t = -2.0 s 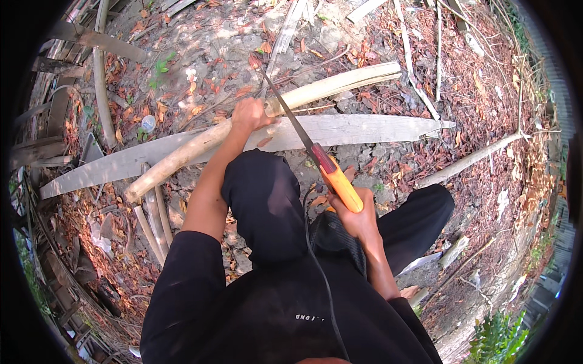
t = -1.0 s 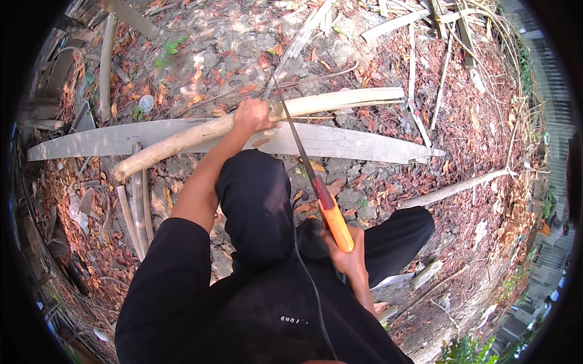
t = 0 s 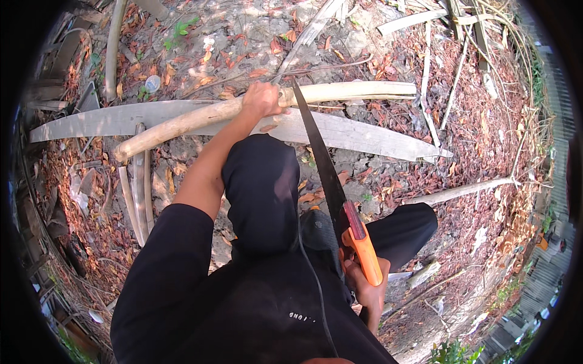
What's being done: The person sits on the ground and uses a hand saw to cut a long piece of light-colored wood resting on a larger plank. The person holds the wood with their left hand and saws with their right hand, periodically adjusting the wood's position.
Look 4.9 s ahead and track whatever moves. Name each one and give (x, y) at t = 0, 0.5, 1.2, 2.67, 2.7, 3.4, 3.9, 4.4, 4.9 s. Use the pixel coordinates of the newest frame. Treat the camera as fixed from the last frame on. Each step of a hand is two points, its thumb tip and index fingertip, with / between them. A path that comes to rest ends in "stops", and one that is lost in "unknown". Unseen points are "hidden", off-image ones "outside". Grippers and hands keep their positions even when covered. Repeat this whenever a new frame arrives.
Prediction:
hand saw with orange handle: (339, 198) (336, 183) (330, 190) (319, 145) (317, 135) (332, 185) (318, 153) (308, 130) (310, 138)
right hand: (344, 255)/(342, 246) (343, 240)/(342, 238) (337, 243)/(337, 238) (323, 197)/(326, 199) (321, 192)/(325, 194) (332, 236)/(332, 232) (324, 208)/(326, 206) (314, 182)/(318, 186) (317, 192)/(321, 194)

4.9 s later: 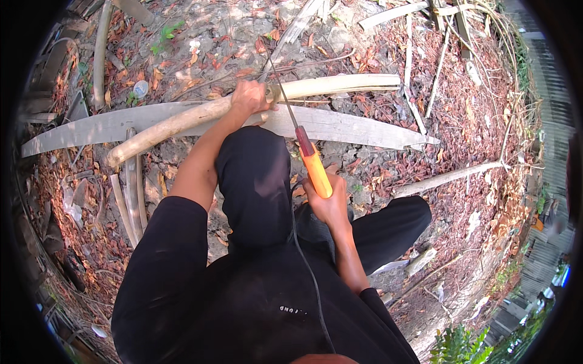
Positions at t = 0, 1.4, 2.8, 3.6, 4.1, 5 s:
hand saw with orange handle: (301, 131) (323, 163) (303, 151) (305, 150) (322, 164) (295, 148)
right hand: (310, 183)/(314, 185) (327, 219)/(331, 213) (308, 199)/(308, 194) (309, 195)/(313, 196) (325, 219)/(325, 216) (300, 200)/(303, 198)

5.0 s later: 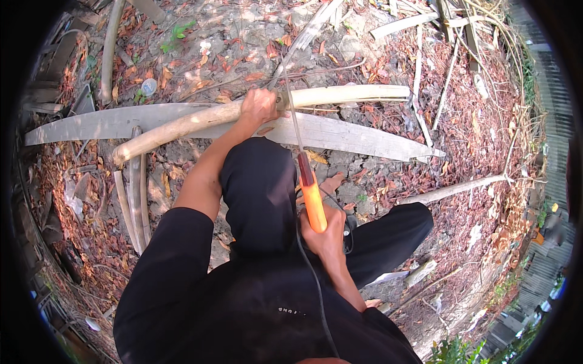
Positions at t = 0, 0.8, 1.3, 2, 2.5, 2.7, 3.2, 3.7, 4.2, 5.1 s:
hand saw with orange handle: (302, 157) (313, 171) (301, 136) (309, 163) (310, 159) (304, 108) (305, 144) (316, 161) (317, 144) (313, 157)
right hand: (305, 209)/(308, 207) (311, 207)/(316, 206) (304, 192)/(308, 194) (309, 208)/(307, 202) (310, 203)/(311, 199) (304, 163)/(309, 168) (310, 194)/(313, 193) (317, 207)/(318, 203) (322, 180)/(323, 186) (316, 201)/(318, 198)

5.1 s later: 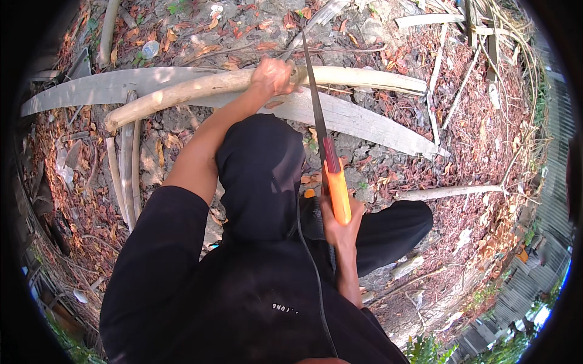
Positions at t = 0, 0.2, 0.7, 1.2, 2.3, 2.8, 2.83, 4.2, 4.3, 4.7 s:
hand saw with orange handle: (326, 141) (317, 107) (321, 149) (317, 161) (342, 163) (348, 165) (348, 165) (335, 158) (335, 156) (331, 151)
left hand: (300, 92)/(283, 71) (301, 92)/(286, 68) (297, 84)/(285, 66) (302, 89)/(287, 64) (306, 89)/(292, 65) (310, 80)/(291, 63) (310, 79)/(291, 63) (300, 91)/(289, 59) (300, 91)/(287, 59) (298, 87)/(274, 67)
right hand: (324, 189)/(326, 185) (318, 160)/(321, 164) (317, 191)/(323, 196) (314, 212)/(318, 210) (332, 221)/(338, 212) (338, 222)/(343, 215) (339, 221)/(344, 215) (331, 213)/(336, 206) (331, 212)/(335, 207) (326, 211)/(330, 202)

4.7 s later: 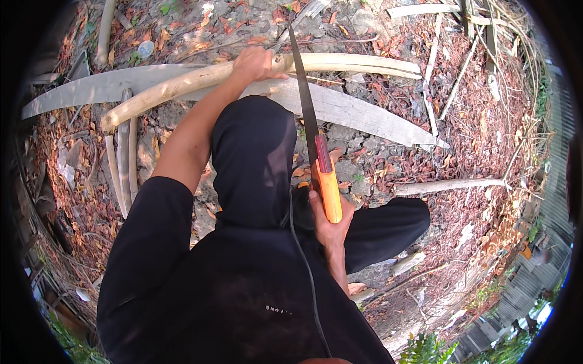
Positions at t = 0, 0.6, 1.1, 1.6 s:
right hand: (312, 199)/(316, 191) (317, 209)/(320, 205) (317, 201)/(320, 197) (321, 198)/(320, 196)

